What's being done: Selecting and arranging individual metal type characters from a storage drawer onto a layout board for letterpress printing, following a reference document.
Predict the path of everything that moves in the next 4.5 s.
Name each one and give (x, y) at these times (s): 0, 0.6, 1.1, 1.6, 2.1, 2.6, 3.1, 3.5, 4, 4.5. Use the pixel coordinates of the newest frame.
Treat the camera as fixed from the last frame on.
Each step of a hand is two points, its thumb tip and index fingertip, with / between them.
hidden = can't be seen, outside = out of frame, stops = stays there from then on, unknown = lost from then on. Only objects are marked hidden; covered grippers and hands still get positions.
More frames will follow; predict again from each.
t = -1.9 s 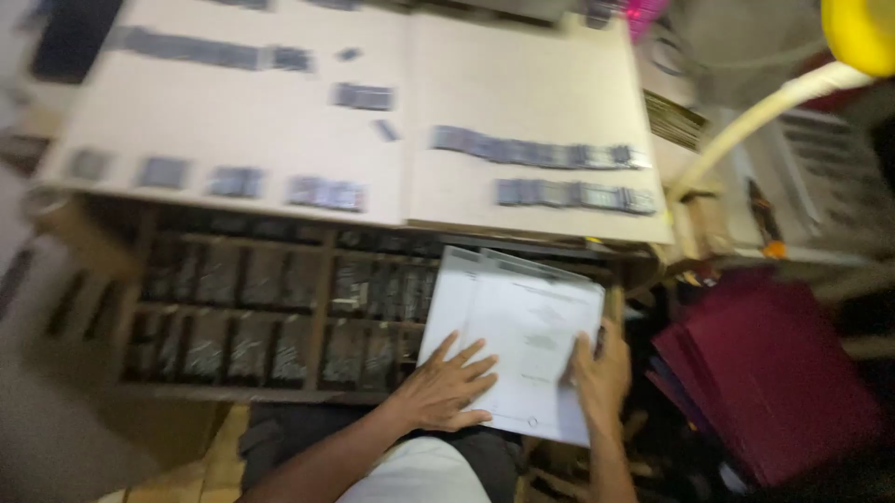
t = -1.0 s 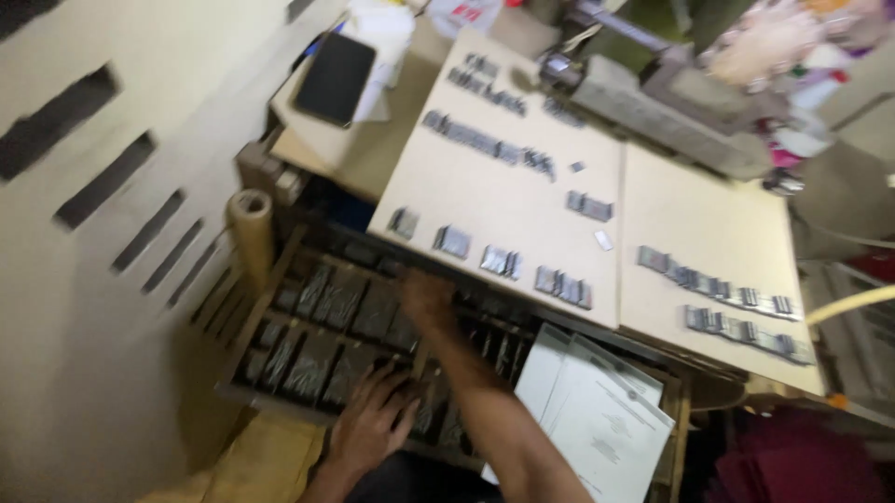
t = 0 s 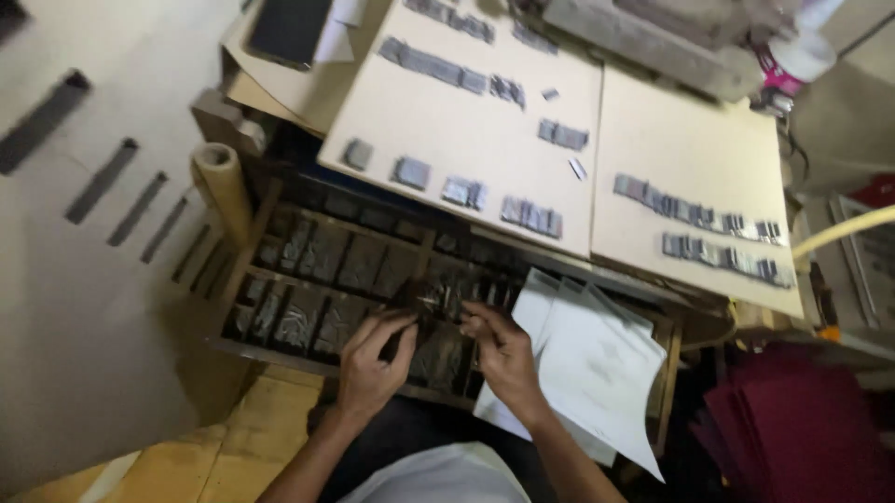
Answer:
thin metal type piece: (460, 314) (532, 356) (571, 374) (601, 216) (587, 182) (581, 174) stops
left hand: (410, 328)/(415, 319) (530, 371)/(539, 342) (568, 387)/(576, 367) (526, 105)/(533, 113) (559, 163)/(558, 161) (561, 157)/(546, 168) (563, 162)/(560, 173) (565, 165)/(557, 174) (557, 166)/(565, 174) (566, 175)/(572, 180)
right hand: (474, 322)/(465, 304) (536, 365)/(533, 351) (575, 378)/(581, 374) (616, 230)/(626, 203) (583, 194)/(597, 173) (579, 185)/(590, 157) (583, 189)/(594, 151) (584, 193)/(599, 151) (586, 197)/(593, 155) (584, 186)/(589, 147)

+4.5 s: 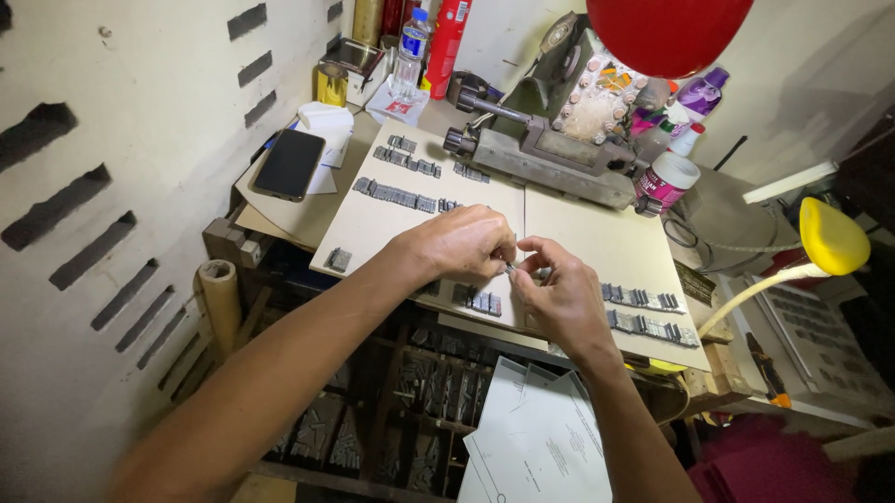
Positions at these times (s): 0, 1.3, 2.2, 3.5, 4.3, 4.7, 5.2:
small flat metal type block: (509, 267) hidden hidden (450, 281) (445, 311) (357, 371) (331, 423)
left hand: (502, 267)/(508, 271) (545, 243)/(499, 273) (458, 215)/(460, 230) (446, 291)/(453, 284) (437, 318)/(447, 313) (357, 385)/(362, 372) (330, 437)/(339, 417)
right hand: (517, 275)/(518, 246) (539, 264)/(546, 249) (503, 221)/(507, 218) (523, 279)/(518, 277) (483, 276)/(488, 276) (507, 268)/(507, 281) (451, 279)/(488, 276)

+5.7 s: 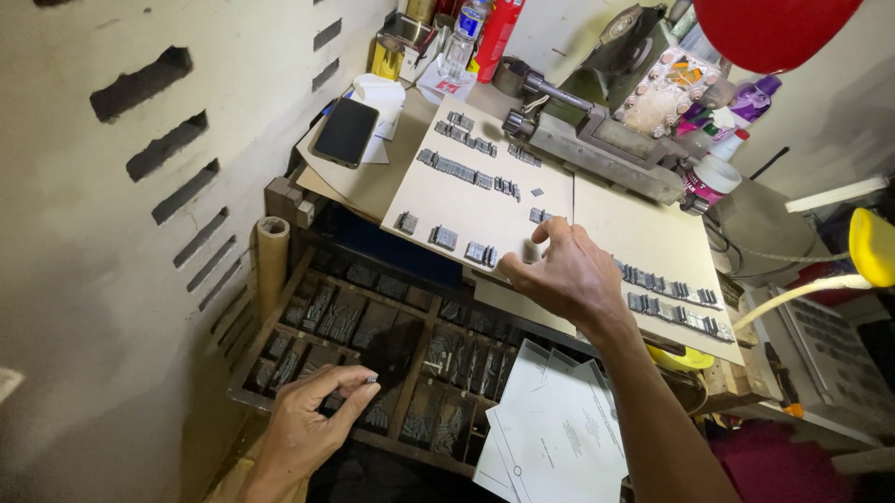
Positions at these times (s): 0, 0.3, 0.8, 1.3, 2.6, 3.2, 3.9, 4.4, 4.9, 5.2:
printed white reference sheets: (564, 430) (564, 430) (564, 430) (564, 430) (564, 430) (564, 430) (564, 430) (583, 431) stops
small flat metal type block: (372, 379) (373, 380) (394, 376) (439, 381) (507, 269) stops
left hand: (372, 390)/(375, 376) (373, 392)/(376, 377) (393, 386)/(397, 373) (439, 390)/(441, 374) (385, 405)/(388, 384) (423, 433)/(417, 426) unknown
right hand: (505, 259)/(533, 252) (511, 264)/(537, 250) (516, 268)/(543, 259) (466, 406)/(461, 381) (507, 286)/(505, 275) (499, 375)/(498, 358) (528, 497)/(529, 489) outside outside outside

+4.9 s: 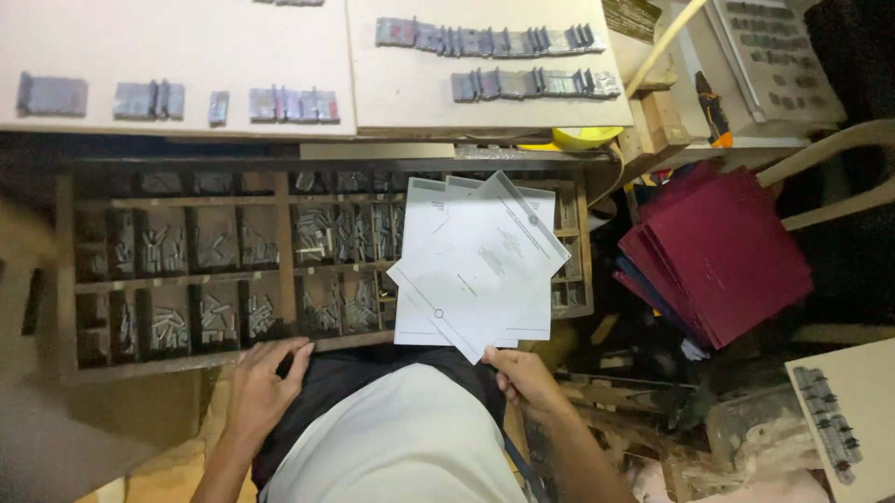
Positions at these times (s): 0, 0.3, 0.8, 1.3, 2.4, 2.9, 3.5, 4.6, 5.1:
printed white reference sheets: (478, 265) (480, 263) (510, 268) (504, 262) (481, 263) (481, 264) (480, 265) (479, 264) (479, 240)
right hand: (485, 349)/(479, 366) (472, 353)/(478, 369) (568, 337)/(564, 338) (556, 327)/(552, 336) (527, 329)/(526, 333) (538, 327)/(536, 335) stops

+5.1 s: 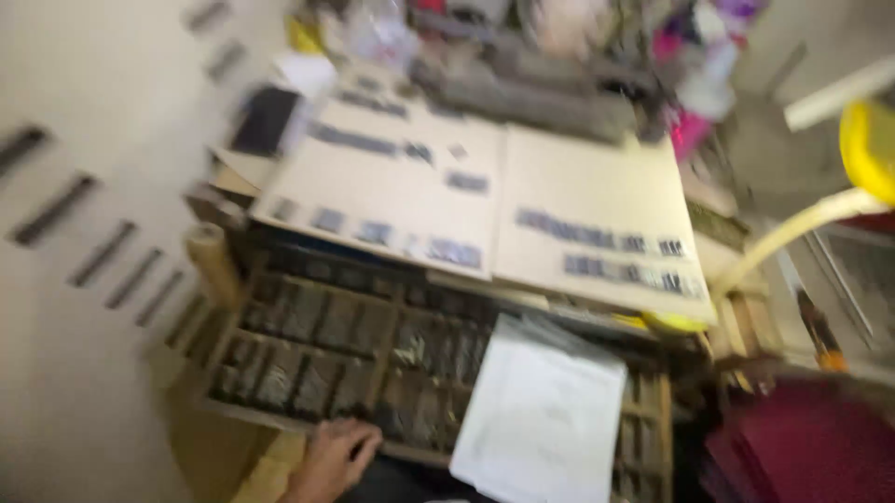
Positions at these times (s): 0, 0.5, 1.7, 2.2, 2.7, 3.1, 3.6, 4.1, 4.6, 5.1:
printed white reference sheets: (547, 393) (554, 357) stops
long row of metal type: (355, 140) (355, 140) (355, 140) (356, 147) (361, 150) (359, 165) (361, 167) (349, 166) (352, 170) (329, 194)
left hand: (375, 440)/(380, 437) (225, 217)/(237, 205) (286, 139)/(311, 128) (309, 147)/(332, 109) (317, 145)/(338, 125) (317, 164)/(341, 144) (331, 168)/(344, 157) (300, 145)/(333, 138) (302, 160)/(338, 146) (284, 173)/(314, 178)

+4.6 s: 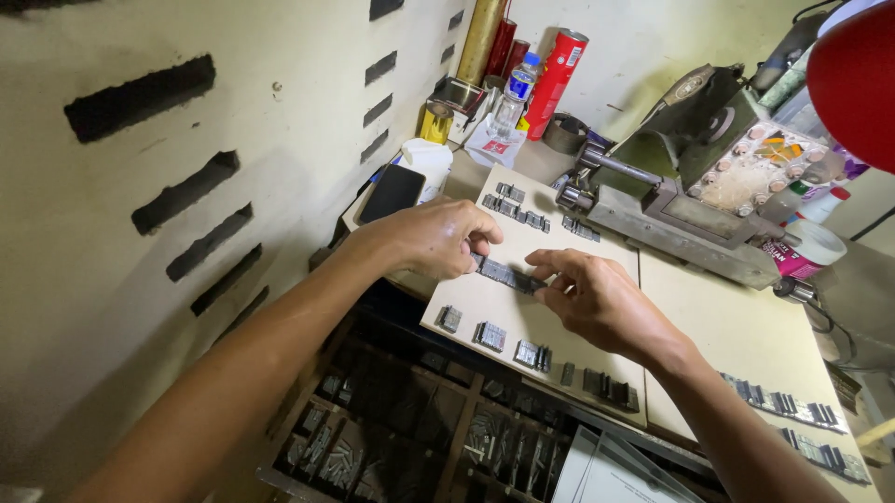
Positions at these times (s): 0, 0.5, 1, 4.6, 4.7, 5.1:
printed white reference sheets: (629, 476) (629, 476) (629, 476) (629, 476) (629, 476) outside
long row of metal type: (506, 275) (489, 299) stops
left hand: (462, 259)/(492, 247) (454, 275)/(474, 281) (452, 273)/(469, 283) (364, 436)/(351, 465) (364, 435)/(351, 460) (360, 438)/(348, 454)
right hand: (546, 301)/(532, 266) (537, 325)/(519, 287) (532, 333)/(513, 290) unknown

